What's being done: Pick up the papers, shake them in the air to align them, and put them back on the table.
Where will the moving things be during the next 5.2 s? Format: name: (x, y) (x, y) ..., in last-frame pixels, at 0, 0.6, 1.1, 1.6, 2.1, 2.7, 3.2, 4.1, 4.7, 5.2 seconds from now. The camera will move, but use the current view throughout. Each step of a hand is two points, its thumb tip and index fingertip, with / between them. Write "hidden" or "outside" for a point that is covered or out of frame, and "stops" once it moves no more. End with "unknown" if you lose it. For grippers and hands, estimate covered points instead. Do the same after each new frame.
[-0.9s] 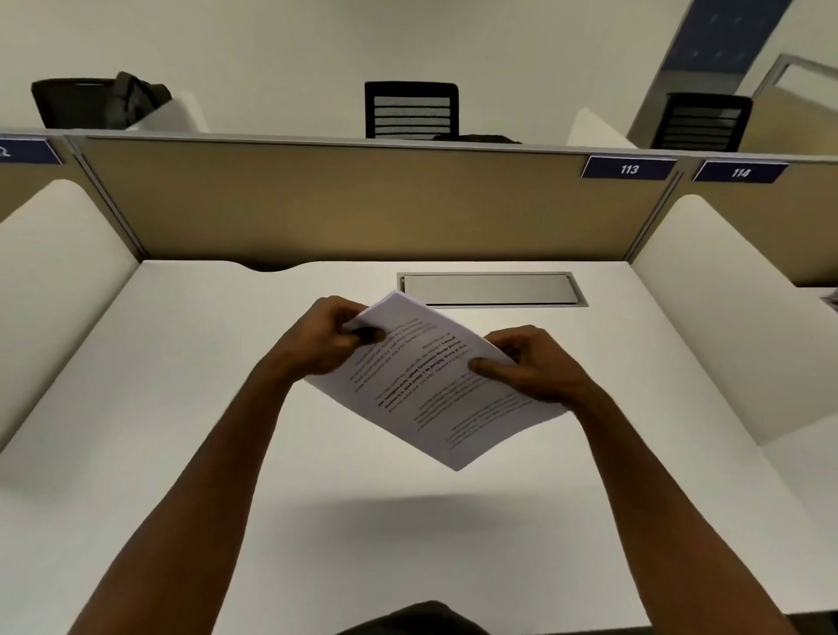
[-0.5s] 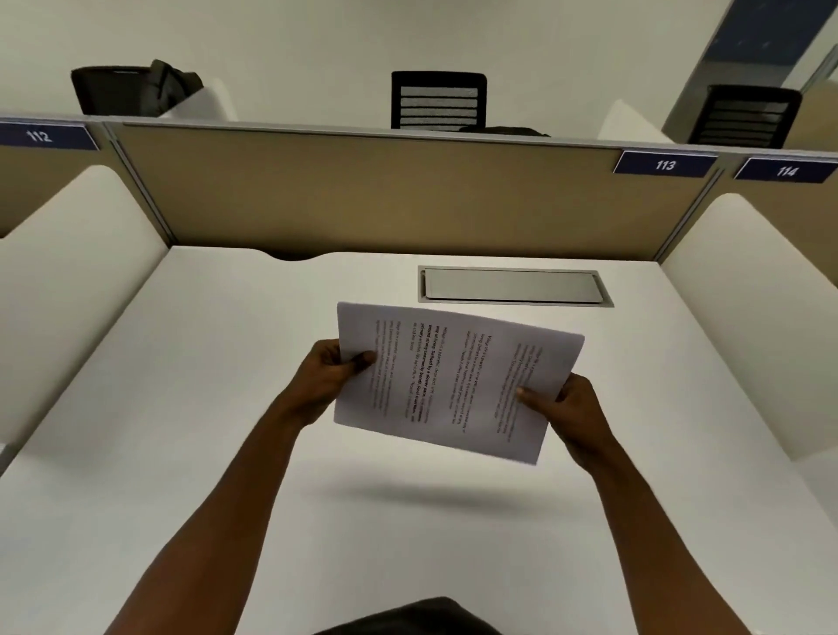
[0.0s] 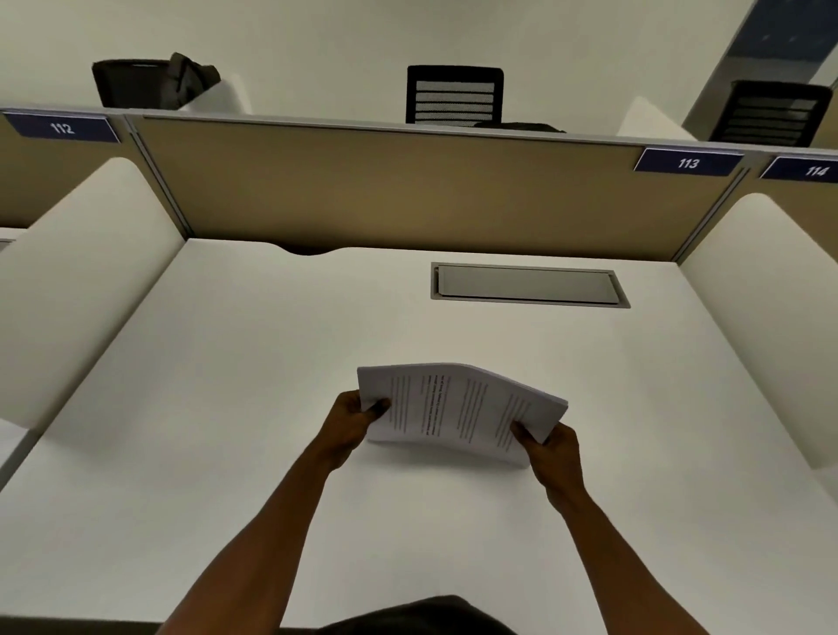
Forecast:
stack of printed white papers: (456, 410) (459, 396) (450, 391) (427, 373) (415, 378) (393, 349) (383, 291) (387, 295) (384, 290) (383, 289)
left hand: (386, 401)/(393, 398) (387, 397)/(392, 390) (405, 346)/(392, 304) (382, 340)/(394, 341) (366, 346)/(367, 339) (345, 322)/(334, 292) (368, 261)/(366, 252) (350, 284)/(356, 269) (376, 288)/(362, 266) (376, 291)/(364, 268)
right hand: (513, 426)/(519, 419) (522, 386)/(523, 375) (495, 346)/(487, 339) (537, 276)/(495, 288) (470, 358)/(463, 348) (434, 331)/(440, 321) (414, 284)/(424, 254) (408, 287)/(420, 274) (387, 288)/(415, 271) (382, 291)/(405, 271)

